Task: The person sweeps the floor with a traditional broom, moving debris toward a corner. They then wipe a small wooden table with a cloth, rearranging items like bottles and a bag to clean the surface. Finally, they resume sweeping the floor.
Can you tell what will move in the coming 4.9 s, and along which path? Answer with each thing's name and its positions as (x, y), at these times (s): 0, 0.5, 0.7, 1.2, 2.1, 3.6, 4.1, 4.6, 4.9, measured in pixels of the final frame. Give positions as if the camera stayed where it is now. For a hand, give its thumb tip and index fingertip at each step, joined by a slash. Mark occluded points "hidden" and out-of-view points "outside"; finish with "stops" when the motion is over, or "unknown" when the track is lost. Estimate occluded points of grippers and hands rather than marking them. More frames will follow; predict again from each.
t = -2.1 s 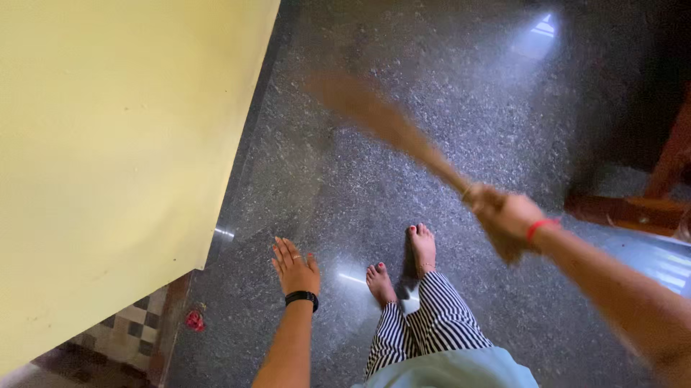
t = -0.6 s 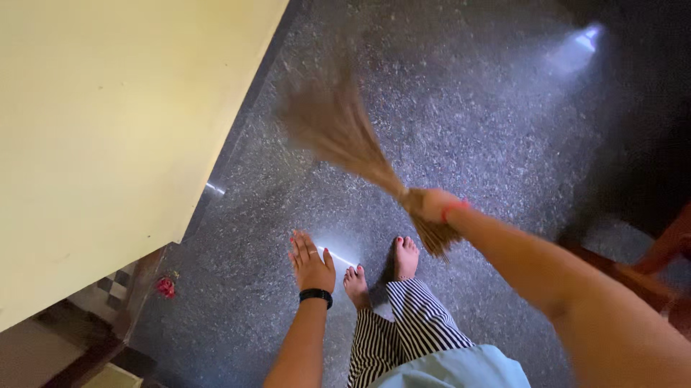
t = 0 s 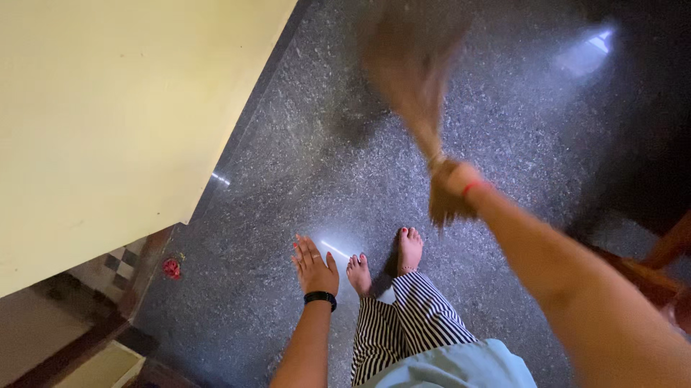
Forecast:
straw hand broom: (423, 124) (435, 149) (447, 123) (372, 189) (354, 213) outside (375, 379) outside outside
left hand: (327, 254)/(304, 238) (318, 271)/(295, 258) (310, 276)/(286, 264) (289, 300)/(262, 295) outside outside outside outside outside
right hand: (435, 184)/(445, 172) (471, 209)/(480, 194) (452, 177)/(461, 172) (429, 235)/(432, 218) (401, 256)/(403, 244) outside/(373, 375) (401, 370)/(399, 357) outside outside

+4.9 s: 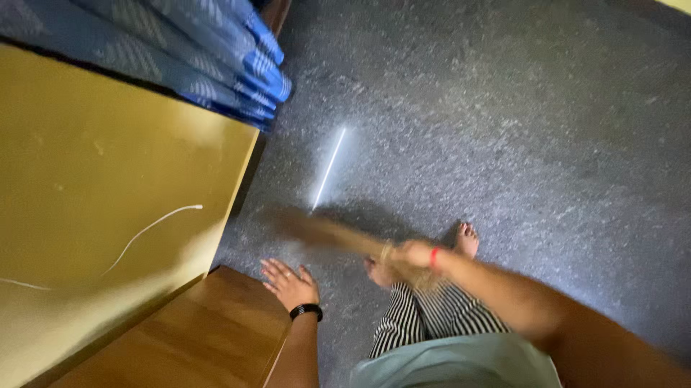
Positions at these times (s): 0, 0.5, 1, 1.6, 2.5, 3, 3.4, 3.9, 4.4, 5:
straw hand broom: (356, 241) (365, 216) (407, 137) (374, 145) (361, 60) (317, 39) (373, 6) outside outside outside
left hand: (300, 268)/(271, 260) (279, 277)/(250, 270) (294, 227)/(264, 215) (316, 154)/(289, 136) (263, 79)/(239, 50) (262, 40)/(237, 10) (279, 34)/(257, 3) (284, 10)/outside outside outside
right hand: (396, 256)/(399, 254) (410, 243)/(406, 247) (447, 159)/(442, 165) (407, 159)/(407, 166) (387, 92)/(384, 103) (340, 64)/(346, 76) (381, 57)/(375, 67) (403, 11)/(395, 24) outside/(396, 11) (399, 4)/(393, 15)

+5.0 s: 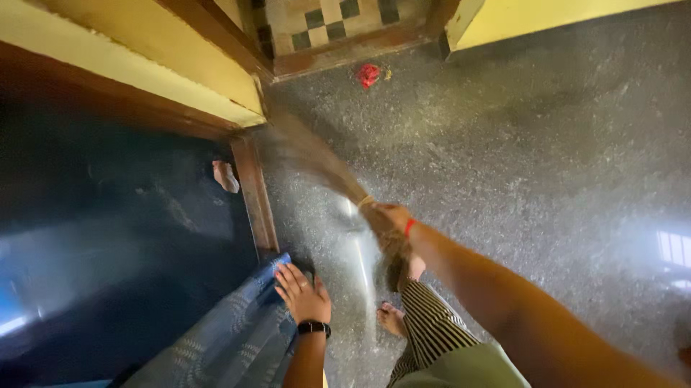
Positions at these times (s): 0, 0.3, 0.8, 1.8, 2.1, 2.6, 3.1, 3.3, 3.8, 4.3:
straw hand broom: (340, 178) (395, 165) (373, 174) (409, 156) (373, 160) (421, 172) (440, 154) (425, 184) (481, 180) (438, 200)
small crumpled red flower: (368, 75) (368, 75) (368, 75) (368, 75) (368, 75) (368, 75) (368, 75) (368, 75) (481, 88) (595, 74)
left hand: (317, 278)/(288, 264) (321, 262)/(295, 247) (347, 245)/(327, 222) (291, 225)/(278, 198) (287, 227)/(274, 201) (313, 221)/(301, 192) (336, 224)/(328, 195) (341, 224)/(333, 195) stops
right hand: (375, 206)/(373, 209) (425, 206)/(416, 213) (394, 205)/(395, 209) (409, 201)/(405, 203) (388, 217)/(394, 217) (421, 227)/(416, 230) (444, 199)/(427, 201) (432, 243)/(427, 244) (492, 228)/(473, 228) (463, 246)/(449, 248)

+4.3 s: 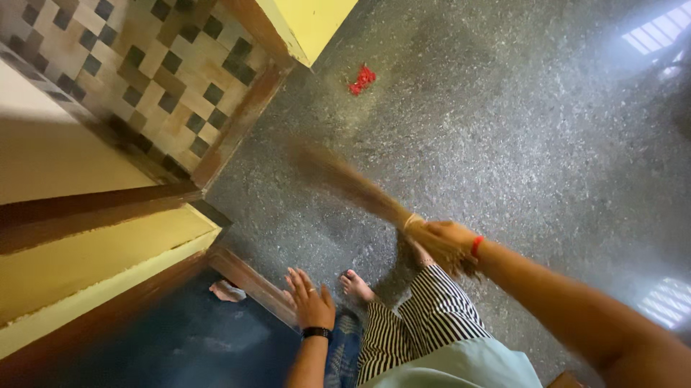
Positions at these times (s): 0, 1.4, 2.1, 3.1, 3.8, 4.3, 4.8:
straw hand broom: (380, 203) (425, 163) (497, 137) (416, 148) (415, 142) (411, 155) (415, 175)
left hand: (323, 285)/(298, 269) (320, 286)/(293, 271) (315, 290)/(288, 276) (314, 292)/(288, 279) (322, 284)/(297, 270) (318, 286)/(292, 272) (307, 282)/(280, 267)
right hand: (426, 225)/(419, 232) (470, 193)/(464, 202) (490, 190)/(480, 200) (445, 192)/(437, 198) (443, 179)/(437, 186) (435, 203)/(423, 212) (447, 228)/(428, 232)

